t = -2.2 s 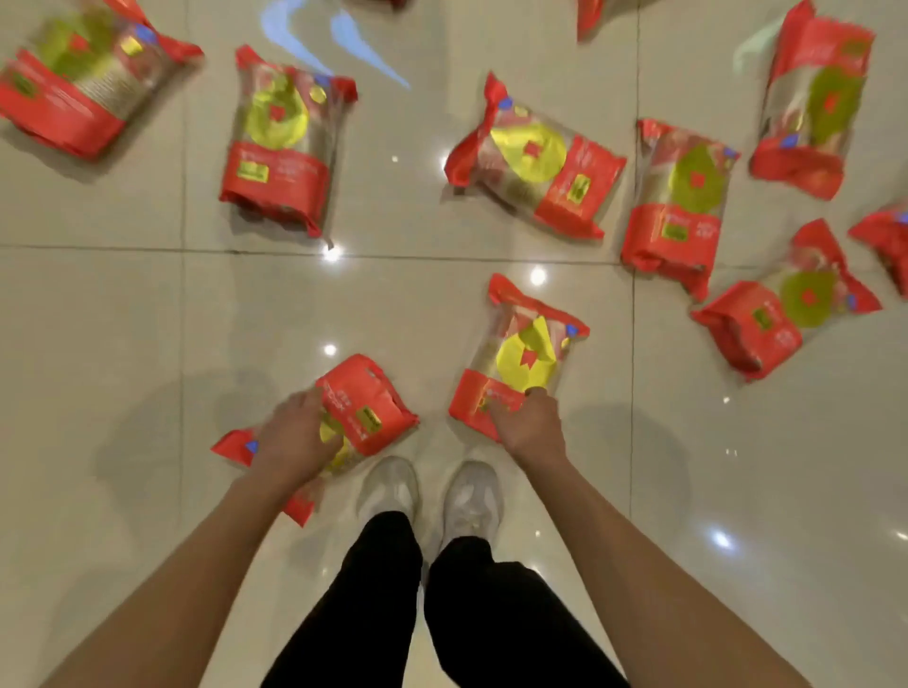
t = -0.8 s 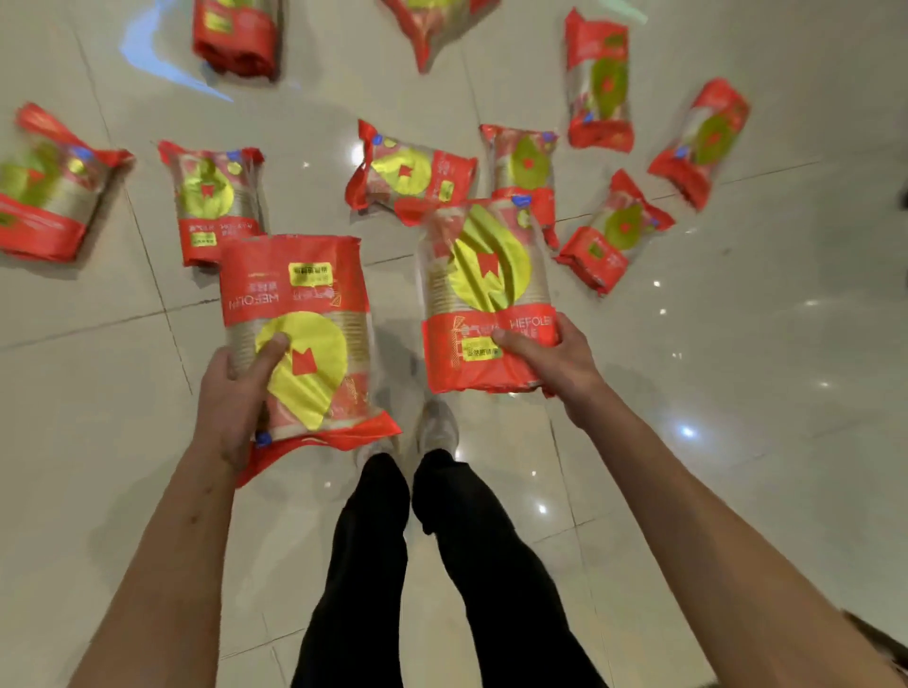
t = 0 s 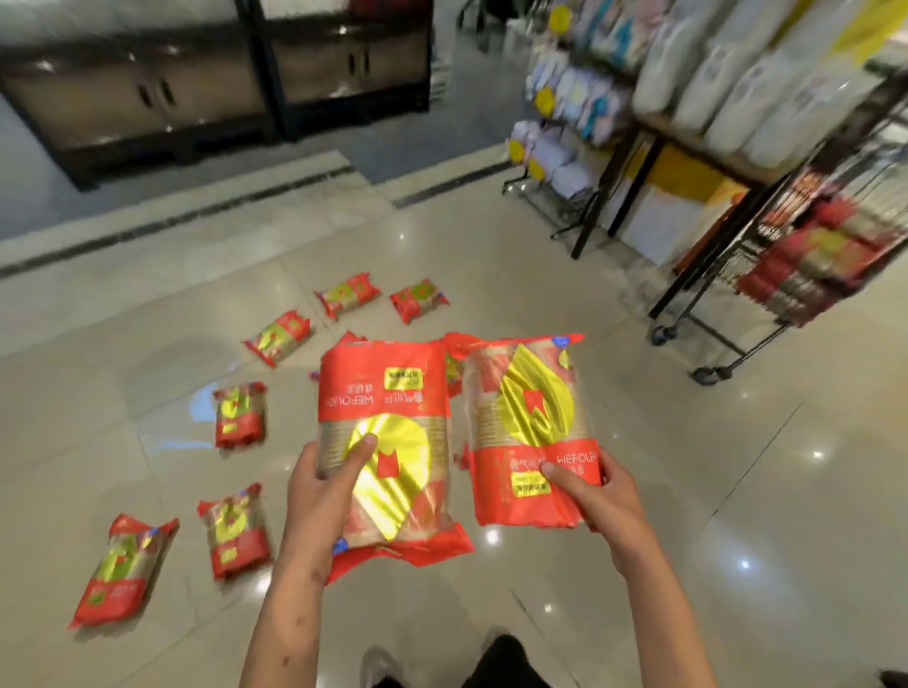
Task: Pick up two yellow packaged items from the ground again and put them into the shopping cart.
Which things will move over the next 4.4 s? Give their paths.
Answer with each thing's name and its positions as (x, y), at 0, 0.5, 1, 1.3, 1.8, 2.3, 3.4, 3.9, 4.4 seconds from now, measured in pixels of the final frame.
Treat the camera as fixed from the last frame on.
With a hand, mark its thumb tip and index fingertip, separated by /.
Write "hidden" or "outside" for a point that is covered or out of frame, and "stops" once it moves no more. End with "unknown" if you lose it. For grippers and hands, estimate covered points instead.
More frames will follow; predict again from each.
red and yellow pack of paper cups: (389, 454) (618, 372) (738, 308) (783, 282) (846, 265) (875, 230) (813, 272) (802, 285) (792, 287)
red and yellow pack of paper cups: (528, 430) (821, 366) outside outside outside outside (893, 185) (875, 202) (899, 187)
left hand: (375, 442)/(358, 444) (643, 351)/(623, 349) (780, 283)/(749, 285) (832, 244)/(795, 252) (899, 229)/(868, 236) outside/(898, 204) (858, 227)/(853, 232) (852, 238)/(844, 248) (868, 212)/(836, 235)
right hand: (546, 472)/(559, 455) (839, 415)/(816, 396) outside outside outside outside (893, 209)/(873, 221) (871, 230)/(859, 236) (884, 211)/(875, 217)

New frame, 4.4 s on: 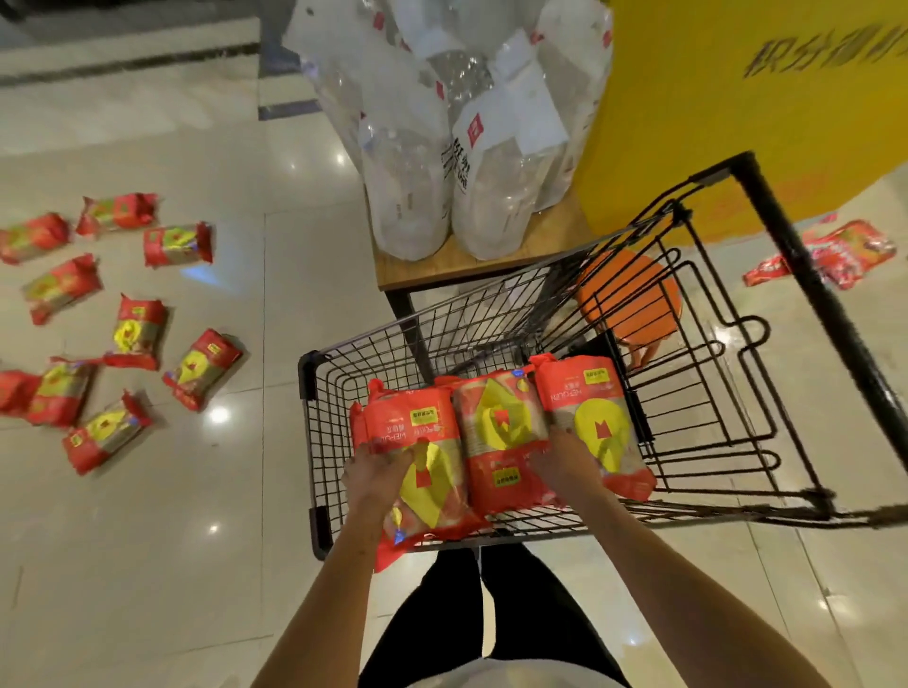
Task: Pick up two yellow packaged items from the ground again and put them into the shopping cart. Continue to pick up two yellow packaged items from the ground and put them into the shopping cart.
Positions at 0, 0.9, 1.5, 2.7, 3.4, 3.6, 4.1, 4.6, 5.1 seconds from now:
red and yellow pack of paper cups: (106, 433) (106, 433) (106, 433) (106, 433) (106, 433) (106, 433) (108, 433) (124, 403) (104, 393)
red and yellow pack of paper cups: (203, 367) (203, 367) (203, 367) (203, 367) (203, 367) (203, 367) (201, 366) (194, 369) (155, 365)
left hand: (421, 446)/(384, 448) (173, 550)/(144, 529) outside outside (84, 407)/(82, 400) (110, 411)/(107, 395) (120, 418)/(114, 417) (113, 391)/(113, 402) (97, 394)/(100, 401)
right hand: (532, 452)/(547, 449) (196, 497)/(187, 471) outside outside (119, 368)/(124, 371) (159, 373)/(163, 384) (185, 364)/(206, 373) (181, 371)/(202, 372) (144, 365)/(167, 360)

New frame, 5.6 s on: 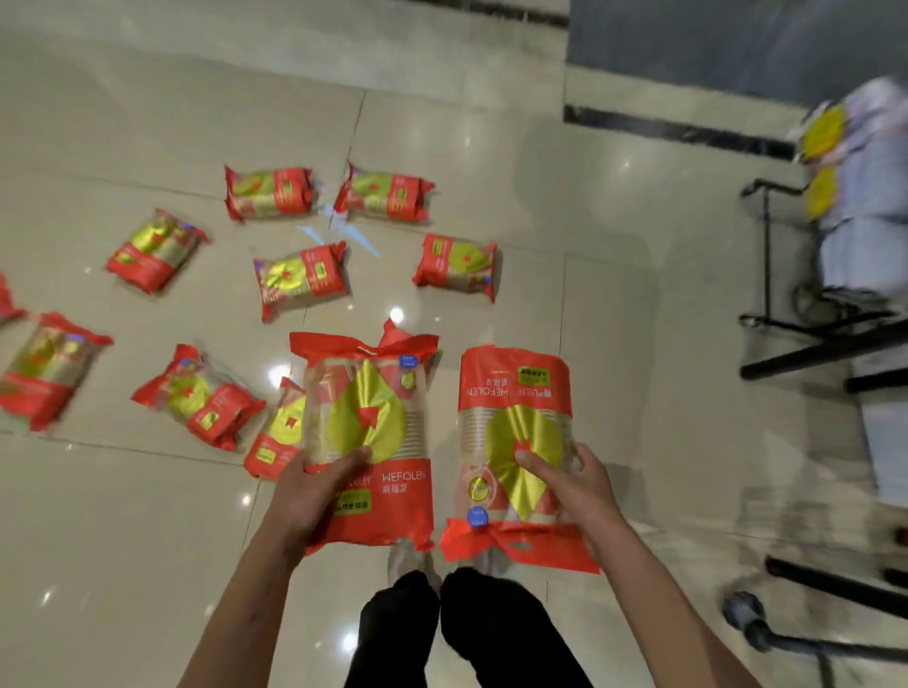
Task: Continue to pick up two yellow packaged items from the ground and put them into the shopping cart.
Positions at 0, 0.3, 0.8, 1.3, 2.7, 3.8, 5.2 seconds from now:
red and yellow pack of paper cups: (366, 440) (378, 417) hidden hidden hidden outside outside
red and yellow pack of paper cups: (516, 454) (683, 459) hidden hidden hidden hidden hidden
left hand: (371, 460)/(359, 450) (376, 440)/(342, 414) unknown
right hand: (519, 457)/(543, 449) (692, 463)/(712, 433) unknown

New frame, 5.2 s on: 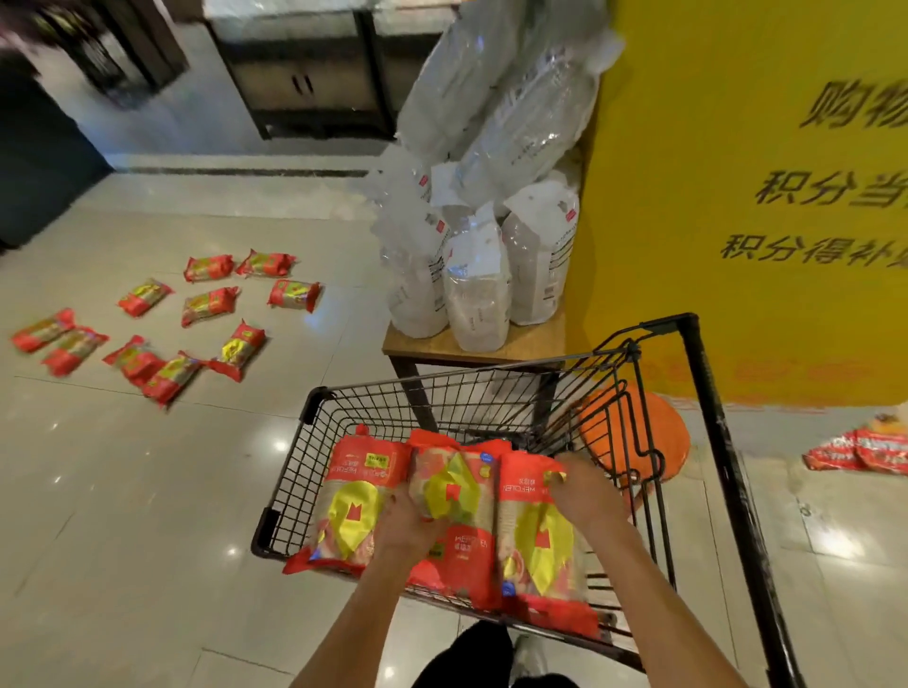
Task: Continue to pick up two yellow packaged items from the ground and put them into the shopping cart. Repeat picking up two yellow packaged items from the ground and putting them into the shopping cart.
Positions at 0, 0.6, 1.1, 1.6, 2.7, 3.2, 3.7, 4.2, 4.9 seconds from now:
left hand: (460, 518)/(409, 492) (227, 489)/(219, 465) outside outside outside outside outside outside (30, 326)/(38, 317)
right hand: (553, 473)/(556, 462) (280, 445)/(276, 433) outside outside outside outside outside outside (47, 344)/(66, 351)

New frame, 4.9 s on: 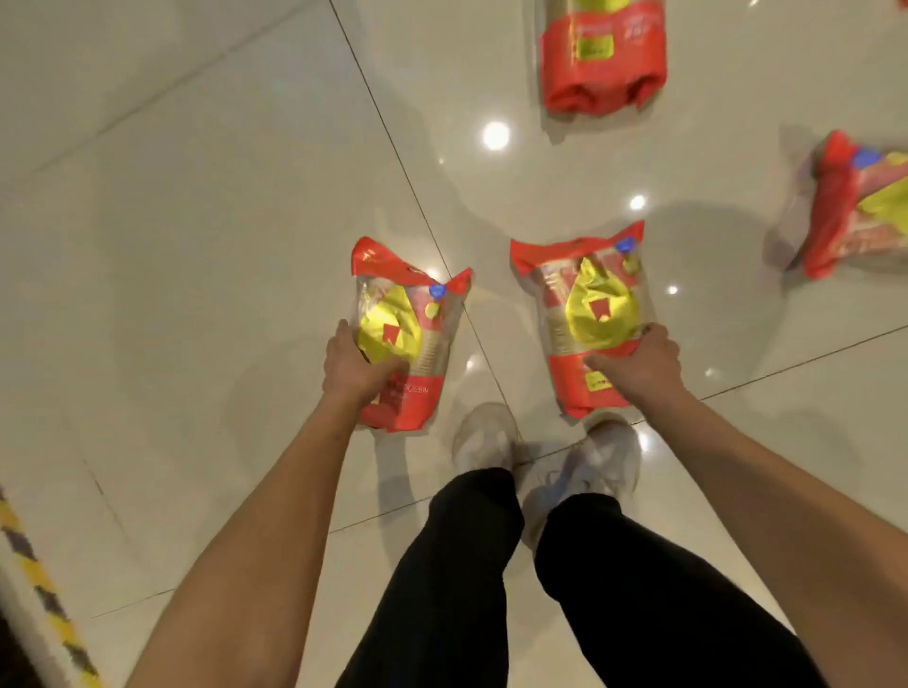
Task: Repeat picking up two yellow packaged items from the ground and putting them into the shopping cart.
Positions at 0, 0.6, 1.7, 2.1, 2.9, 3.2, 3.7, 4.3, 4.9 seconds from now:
left hand: (412, 361)/(342, 326) (412, 359)/(382, 349) unknown
right hand: (580, 365)/(641, 339) (567, 348)/(605, 345) unknown

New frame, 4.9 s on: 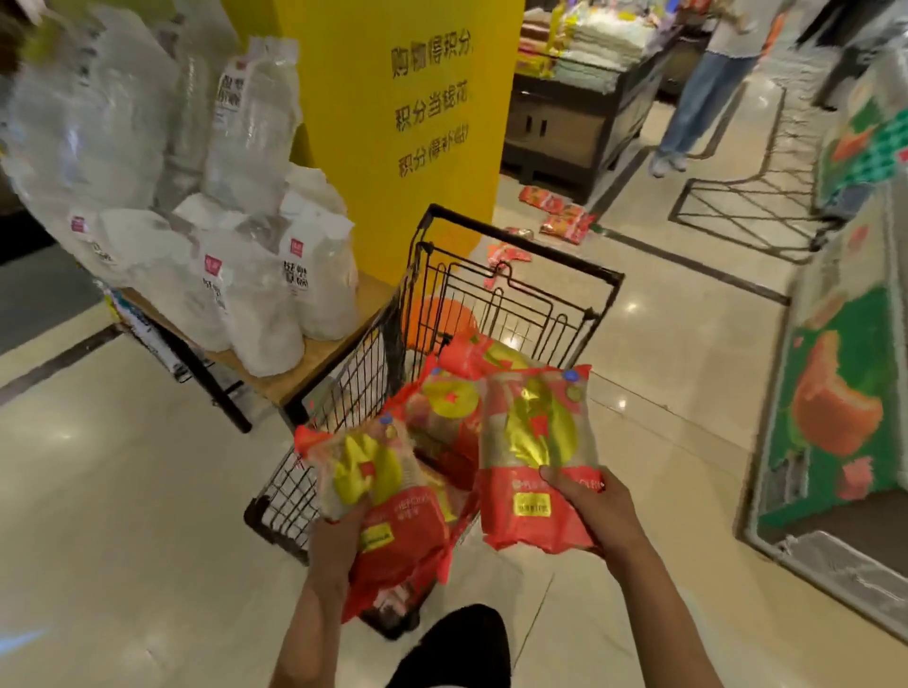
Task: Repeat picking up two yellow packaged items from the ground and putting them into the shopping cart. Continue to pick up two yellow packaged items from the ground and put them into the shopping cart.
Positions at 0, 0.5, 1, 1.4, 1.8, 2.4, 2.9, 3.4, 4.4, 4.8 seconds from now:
red and yellow pack of paper cups: (376, 504) (405, 486) (406, 495) (389, 503) (389, 503) (389, 503) (389, 503) hidden hidden hidden
red and yellow pack of paper cups: (538, 457) (524, 335) (508, 330) (508, 339) (511, 341) (511, 341) hidden hidden hidden hidden
left hand: (375, 484)/(361, 504) (424, 448)/(405, 468) (438, 450)/(433, 495) (473, 390)/(444, 399) (481, 379)/(451, 388) (433, 564)/(375, 593) outside unknown
right hand: (541, 478)/(562, 470) (532, 345)/(536, 348) (520, 335)/(517, 338) (517, 343)/(515, 343) (481, 320)/(471, 314) (407, 540)/(370, 530) outside outside outside outside

